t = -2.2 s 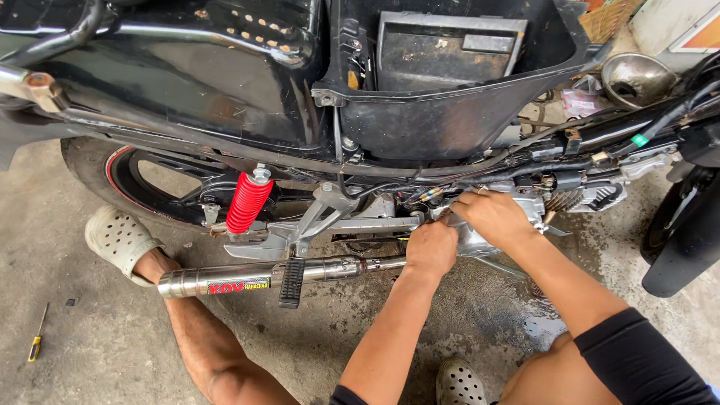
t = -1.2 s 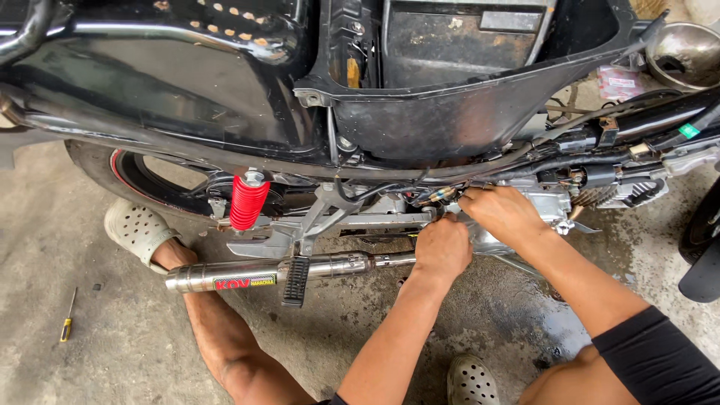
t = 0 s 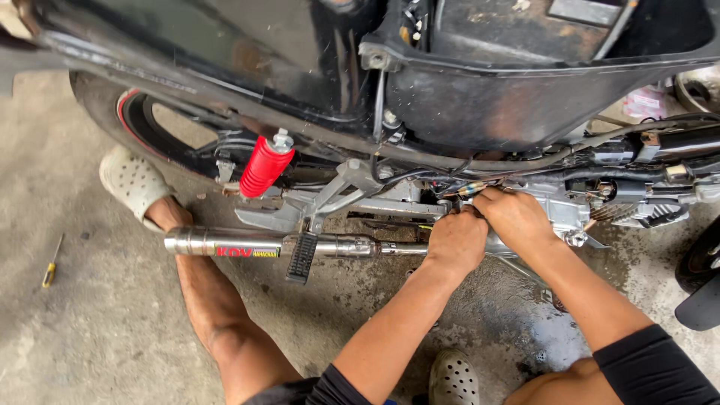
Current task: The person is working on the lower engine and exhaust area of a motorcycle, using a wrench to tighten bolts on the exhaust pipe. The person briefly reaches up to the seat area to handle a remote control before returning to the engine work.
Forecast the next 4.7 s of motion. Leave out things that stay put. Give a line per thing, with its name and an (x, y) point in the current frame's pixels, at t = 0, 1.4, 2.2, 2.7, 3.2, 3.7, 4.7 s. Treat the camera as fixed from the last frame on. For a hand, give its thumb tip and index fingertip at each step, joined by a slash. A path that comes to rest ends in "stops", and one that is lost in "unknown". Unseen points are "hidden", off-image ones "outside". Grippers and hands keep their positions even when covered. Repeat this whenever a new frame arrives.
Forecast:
small dark grey piece of sandpaper: (466, 206) (508, 209) (471, 206) (472, 204) (471, 207) (472, 206) (649, 254)
left hand: (474, 245)/(470, 235) (463, 238)/(467, 227) (473, 234)/(473, 235) (475, 234)/(471, 232) (475, 236)/(471, 234) (474, 235)/(471, 232) (490, 266)/(530, 231)
right hand: (497, 205)/(489, 210) (521, 213)/(512, 205) (497, 206)/(490, 212) (490, 208)/(487, 213) (500, 207)/(490, 208) (500, 206)/(490, 211) (642, 257)/(639, 244)

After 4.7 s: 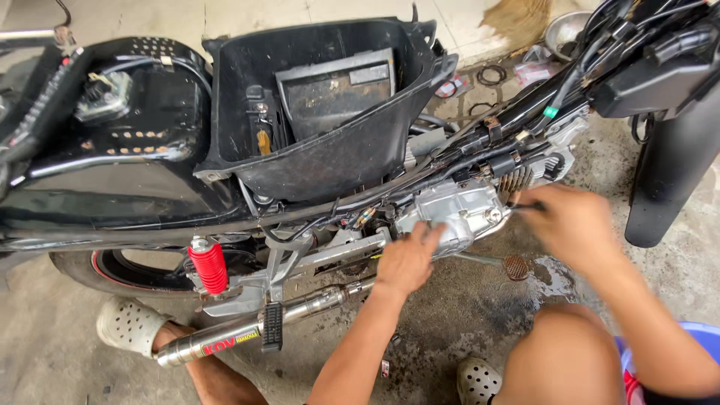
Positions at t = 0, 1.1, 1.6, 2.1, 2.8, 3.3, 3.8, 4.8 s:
small dark grey piece of sandpaper: (529, 206) hidden (483, 233) (467, 222) (461, 238) hidden hidden (468, 240)
left hand: (428, 266)/(443, 224) (463, 288)/(460, 272) (487, 250)/(481, 216) (470, 230)/(469, 229) (464, 243)/(463, 239) (469, 239)/(472, 238) (463, 238)/(465, 236) (466, 239)/(464, 235)

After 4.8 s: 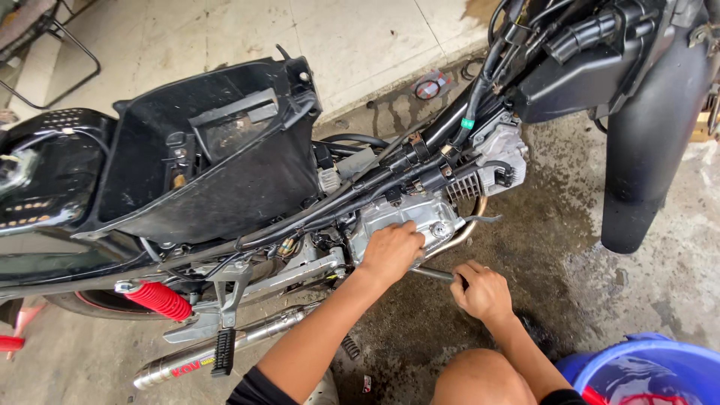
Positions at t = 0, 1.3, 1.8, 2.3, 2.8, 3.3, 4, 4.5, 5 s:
small dark grey piece of sandpaper: (419, 258) hidden (422, 253) (431, 247) (420, 248) (425, 247) (418, 249) (418, 244) (418, 239)
left hand: (417, 257)/(415, 252) (420, 264)/(422, 256) (422, 261)/(420, 219) (427, 257)/(431, 204) (417, 261)/(425, 207) (421, 262)/(427, 204) (416, 261)/(423, 202) (417, 251)/(434, 208) (416, 251)/(431, 204)

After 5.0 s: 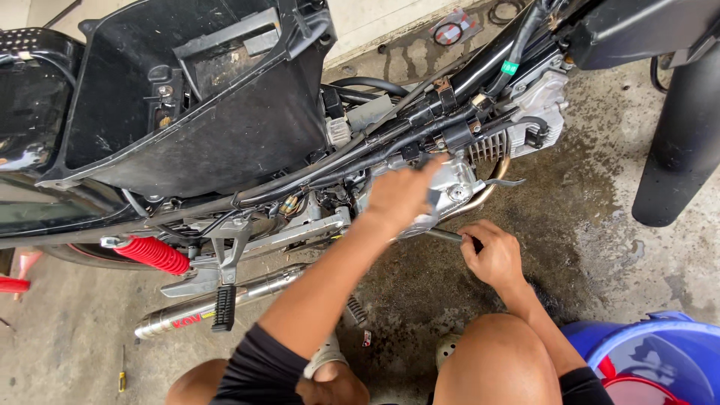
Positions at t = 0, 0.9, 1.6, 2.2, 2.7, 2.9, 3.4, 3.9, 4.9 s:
small dark grey piece of sandpaper: (432, 200) hidden hidden (431, 217) (432, 213) (432, 212) (433, 212) (433, 212) hidden
left hand: (428, 213)/(450, 162) (432, 215)/(437, 175) (428, 218)/(441, 176) (422, 226)/(441, 174) (428, 219)/(448, 173) (423, 219)/(447, 172) (435, 224)/(456, 167) (425, 213)/(460, 165) (427, 215)/(468, 174)

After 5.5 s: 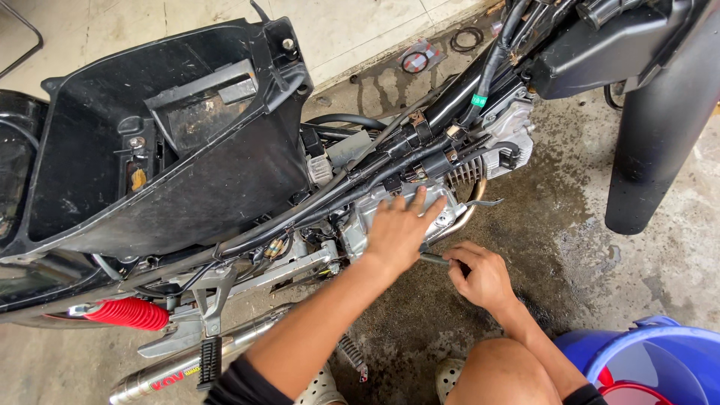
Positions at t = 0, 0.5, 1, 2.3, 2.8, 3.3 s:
small dark grey piece of sandpaper: (424, 247) (422, 241) (420, 234) (404, 246) hidden hidden
left hand: (407, 253)/(447, 198) (416, 243)/(445, 197) (412, 249)/(441, 195) (398, 256)/(396, 226) (386, 259)/(389, 246) (396, 253)/(393, 245)
right hand: (453, 259)/(445, 255) (451, 257)/(443, 256) (452, 259)/(444, 257) (515, 285)/(513, 274) unknown

